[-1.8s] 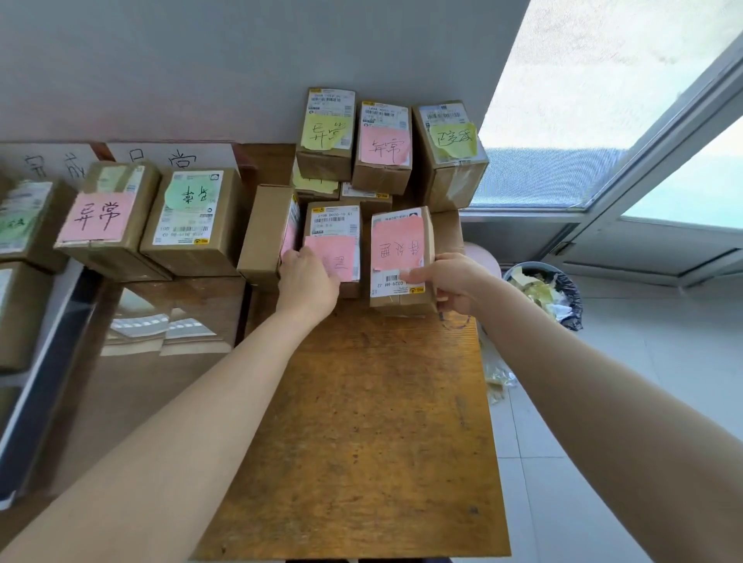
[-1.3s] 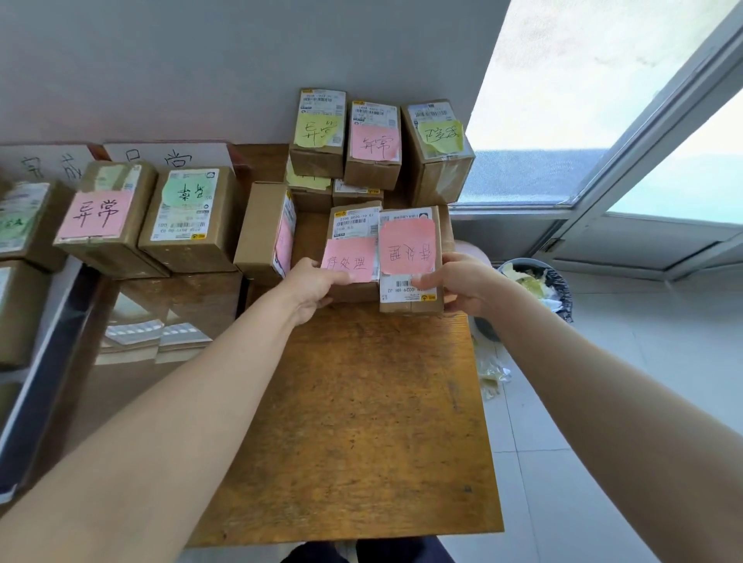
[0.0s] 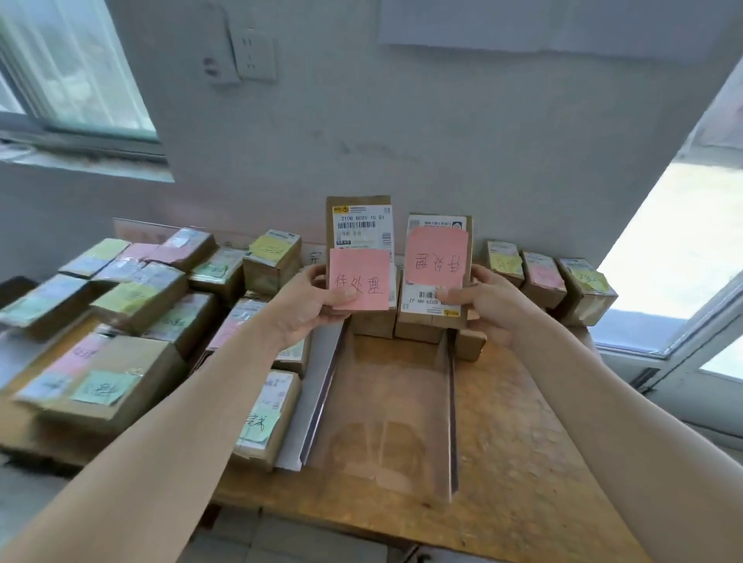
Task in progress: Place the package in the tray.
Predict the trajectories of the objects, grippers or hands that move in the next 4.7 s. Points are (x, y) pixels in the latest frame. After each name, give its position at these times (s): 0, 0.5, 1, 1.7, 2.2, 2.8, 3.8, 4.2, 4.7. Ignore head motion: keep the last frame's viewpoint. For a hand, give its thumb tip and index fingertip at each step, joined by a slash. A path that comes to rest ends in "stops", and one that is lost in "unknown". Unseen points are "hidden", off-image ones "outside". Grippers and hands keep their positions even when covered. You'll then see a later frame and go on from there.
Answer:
cardboard box with pink 待处理 note: (360, 253) (194, 250) outside outside outside outside outside outside hidden
cardboard box with upside-down pink 待处理 note: (435, 269) (303, 241) (145, 242) (70, 245) (71, 279) (106, 320) (40, 312) (43, 300) (43, 300)
left hand: (357, 298)/(345, 271) (211, 305)/(197, 270) outside outside outside outside outside outside (5, 142)/outside
right hand: (435, 297)/(446, 269) (298, 269)/(309, 239) (96, 277)/(129, 246) (7, 267)/(51, 240) (3, 287)/(36, 281) (60, 320)/(83, 322) outside/(5, 273) outside (51, 158)/(87, 97)

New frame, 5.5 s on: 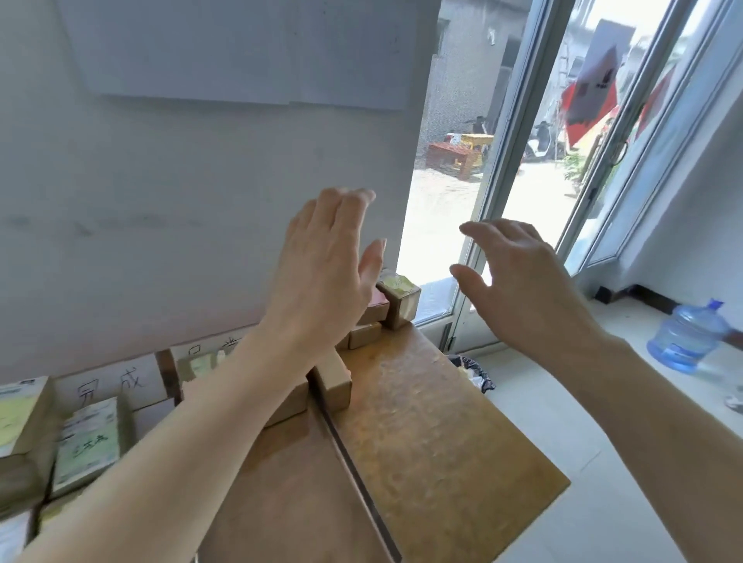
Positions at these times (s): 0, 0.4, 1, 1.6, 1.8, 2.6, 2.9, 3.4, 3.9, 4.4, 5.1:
cardboard box with pink 异常 note: (374, 305) (374, 305) (374, 305) (374, 305) (368, 296) (383, 281) (373, 263) (242, 281) (103, 363) outside outside
larger cardboard box with yellow 已完成 note: (398, 298) (398, 298) (398, 298) (398, 298) (397, 291) (423, 268) (419, 252) (321, 255) (230, 312) (31, 464) outside
left hand: (375, 243)/(363, 200) (376, 230)/(363, 202) (394, 288)/(381, 278) (382, 297)/(365, 299) (385, 297)/(367, 301) (394, 289)/(381, 287) (385, 279)/(374, 272) (254, 327)/(229, 309) (130, 440)/(68, 419) outside outside
right hand: (457, 266)/(463, 229) (440, 231)/(442, 209) (429, 275)/(427, 265) (404, 285)/(403, 296) (407, 285)/(405, 298) (443, 280)/(428, 272) (435, 270)/(420, 259) (347, 289)/(325, 258) (264, 347)/(239, 321) (19, 503)/(28, 490) outside

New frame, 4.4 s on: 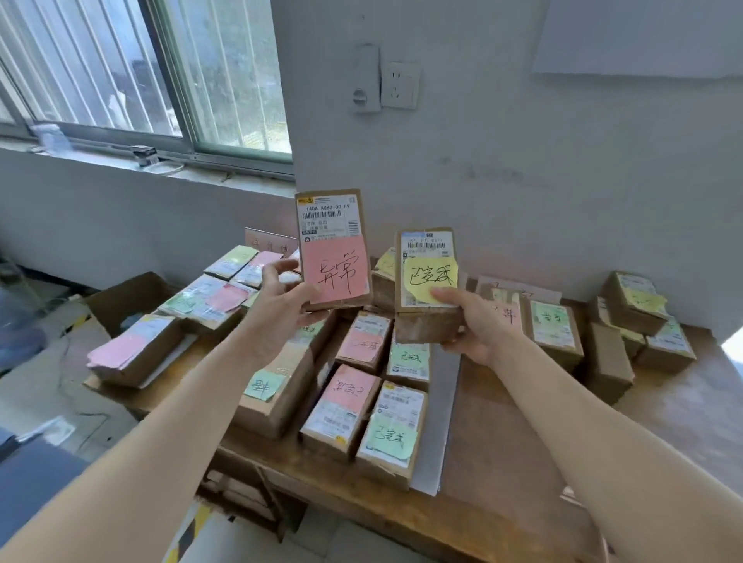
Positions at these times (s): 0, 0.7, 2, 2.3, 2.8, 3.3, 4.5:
cardboard box with pink 异常 note: (333, 248) (279, 264) (235, 231) (189, 213) (150, 270) (242, 248) (494, 316)
larger cardboard box with yellow 已完成 note: (427, 283) (359, 312) (365, 317) stops
left hand: (321, 287)/(305, 262) (259, 289)/(251, 270) (202, 252)/(201, 234) (160, 235)/(157, 219) (118, 286)/(122, 272) (202, 268)/(208, 252) (466, 336)/(460, 312)
right hand: (429, 293)/(426, 293) (351, 308)/(352, 312) (257, 216)/(270, 201) (211, 201)/(222, 184) (164, 214)/(175, 199) (249, 226)/(261, 209) (589, 278)/(596, 259)

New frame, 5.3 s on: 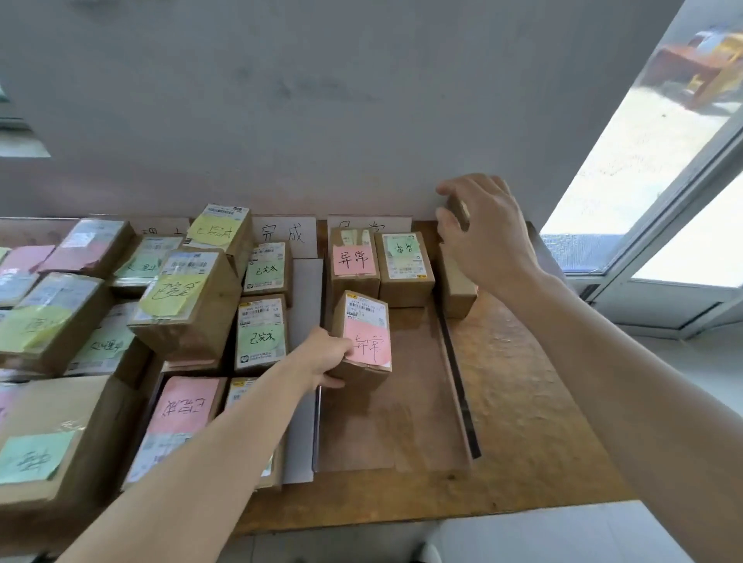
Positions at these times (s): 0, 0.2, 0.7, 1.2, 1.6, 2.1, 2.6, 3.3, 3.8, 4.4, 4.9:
cardboard box with pink 待处理 note: (456, 287) (456, 287) (456, 287) (456, 287) (455, 262) (472, 268) (467, 243) (448, 226) (461, 228) (414, 233) (347, 277)
cardboard box with yellow 异常 note: (469, 209) (469, 209) (469, 209) (469, 209) (469, 209) (469, 209) (469, 209) (466, 209) (487, 184) (483, 202) (415, 320)
left hand: (351, 351)/(339, 338) (363, 349)/(345, 336) (370, 295)/(359, 281) (476, 256)/(466, 240) (486, 283)/(455, 260) (489, 271)/(458, 258) (482, 256)/(459, 244) (464, 237)/(448, 225) (479, 242)/(456, 229) (418, 259)/(397, 241) (339, 313)/(319, 292)
right hand: (444, 204)/(441, 184) (497, 215)/(491, 200) (510, 225)/(503, 210) (541, 228)/(536, 215) (581, 226)/(571, 217) (549, 218)/(539, 208) (503, 212)/(505, 203) (462, 212)/(477, 216) (497, 203)/(499, 203) (492, 236)/(490, 227) (424, 351)/(426, 345)

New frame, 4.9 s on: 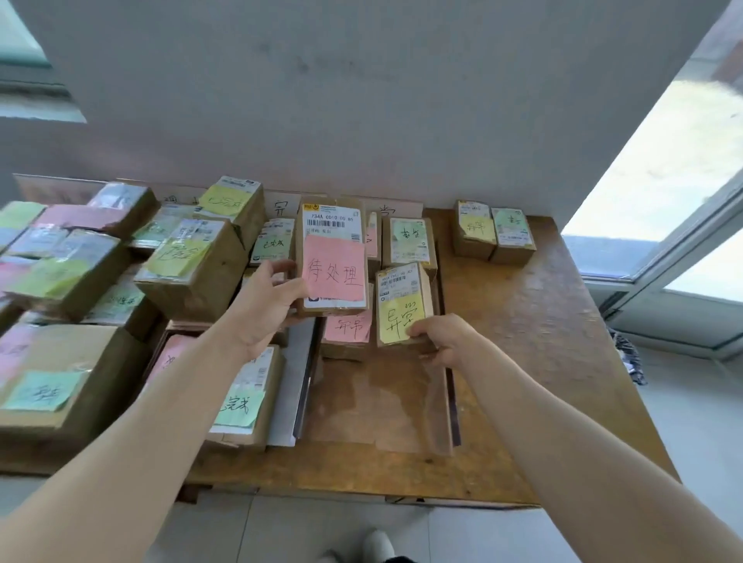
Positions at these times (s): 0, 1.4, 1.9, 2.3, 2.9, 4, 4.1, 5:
cardboard box with pink 待处理 note: (332, 255) (54, 244) outside outside outside hidden hidden hidden
cardboard box with yellow 异常 note: (404, 306) (399, 324) stops
left hand: (315, 288)/(300, 267) (40, 298)/(39, 260) outside outside outside outside (240, 158)/(257, 86) (582, 129)/(588, 110)
right hand: (406, 338)/(410, 332) (3, 77)/(17, 31) outside outside outside (288, 212)/(295, 132) (516, 229)/(551, 152) (649, 164)/(653, 142)

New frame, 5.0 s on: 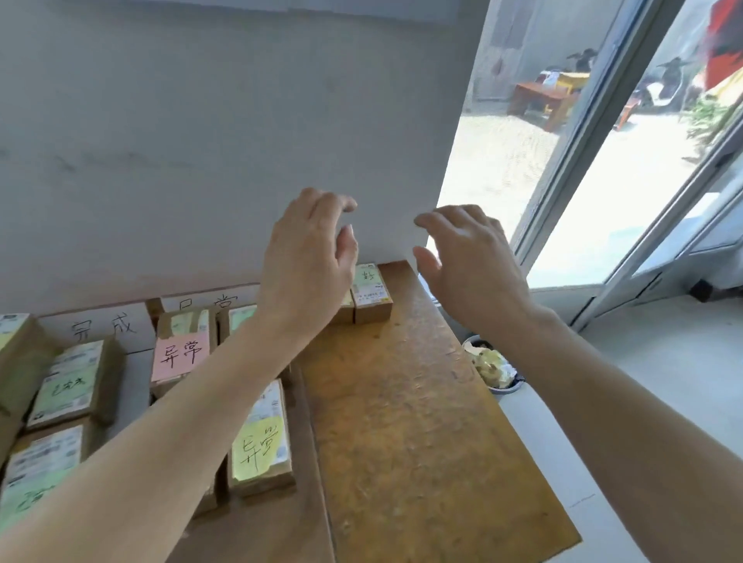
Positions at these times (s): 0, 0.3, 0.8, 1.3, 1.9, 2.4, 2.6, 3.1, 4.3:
cardboard box with yellow 异常 note: (345, 306) (345, 306) (330, 294) (347, 301) (273, 308) (120, 438) (96, 490) (83, 562) outside
cardboard box with green 异常 note: (370, 291) (370, 291) (365, 292) (386, 296) (348, 304) (256, 400) (238, 425) (245, 507) outside
left hand: (347, 226)/(349, 206) (334, 273)/(325, 260) (344, 301)/(323, 295) (353, 313)/(328, 307) (268, 359)/(241, 342) outside/(48, 505) outside outside outside
right hand: (422, 245)/(420, 223) (386, 269)/(383, 258) (379, 296)/(390, 291) (388, 302)/(394, 301) (342, 340)/(354, 320) (267, 502)/(282, 406) (254, 523)/(264, 425) outside/(280, 516) outside/(328, 552)

